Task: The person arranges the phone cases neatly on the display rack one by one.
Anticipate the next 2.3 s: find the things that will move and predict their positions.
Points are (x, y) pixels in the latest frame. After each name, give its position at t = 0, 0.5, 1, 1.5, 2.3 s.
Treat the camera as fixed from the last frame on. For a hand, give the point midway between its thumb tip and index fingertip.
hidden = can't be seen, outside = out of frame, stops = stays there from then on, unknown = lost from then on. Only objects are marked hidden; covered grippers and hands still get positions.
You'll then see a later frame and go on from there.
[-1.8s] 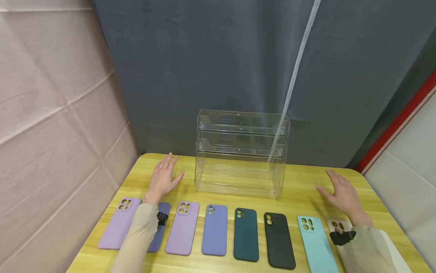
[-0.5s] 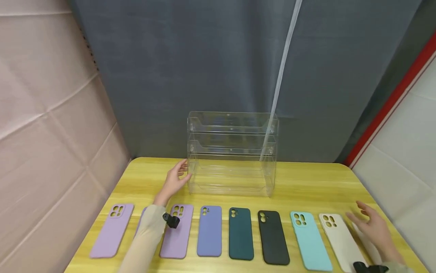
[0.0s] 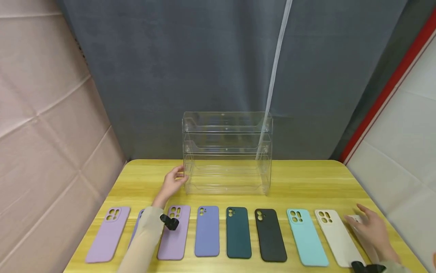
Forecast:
small white phone case: (367, 240) (370, 239) (369, 238) (365, 227) (341, 194)
right hand: (356, 211) (363, 222) (364, 221) (364, 205) (338, 174)

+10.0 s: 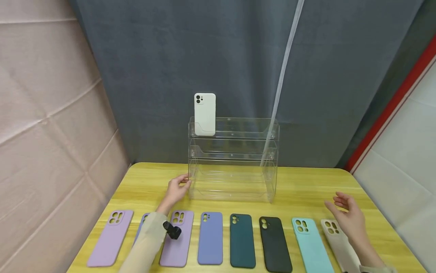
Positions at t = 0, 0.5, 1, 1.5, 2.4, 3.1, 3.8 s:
large cream phone case: (342, 246) (342, 246) (343, 248) (343, 247) (347, 238) (340, 212) (323, 176)
right hand: (334, 199) (343, 220) (341, 230) (339, 231) (347, 221) (340, 195) (326, 158)

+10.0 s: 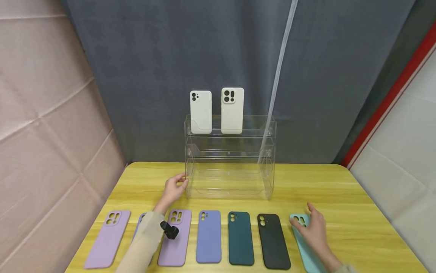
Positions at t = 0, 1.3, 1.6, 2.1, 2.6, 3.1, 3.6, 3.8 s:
turquoise phone case: (309, 243) (311, 238) (312, 226) (309, 204) (302, 177) (296, 147) (284, 118) (280, 109)
right hand: (303, 214) (309, 218) (310, 207) (309, 185) (304, 158) (299, 128) (288, 98) (284, 89)

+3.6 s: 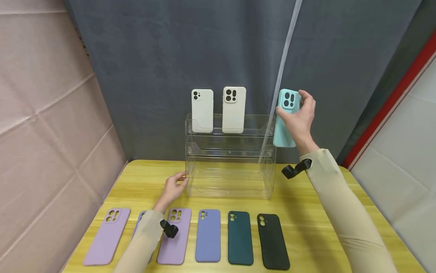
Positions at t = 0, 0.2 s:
turquoise phone case: (286, 118) (282, 109)
right hand: (291, 98) (286, 90)

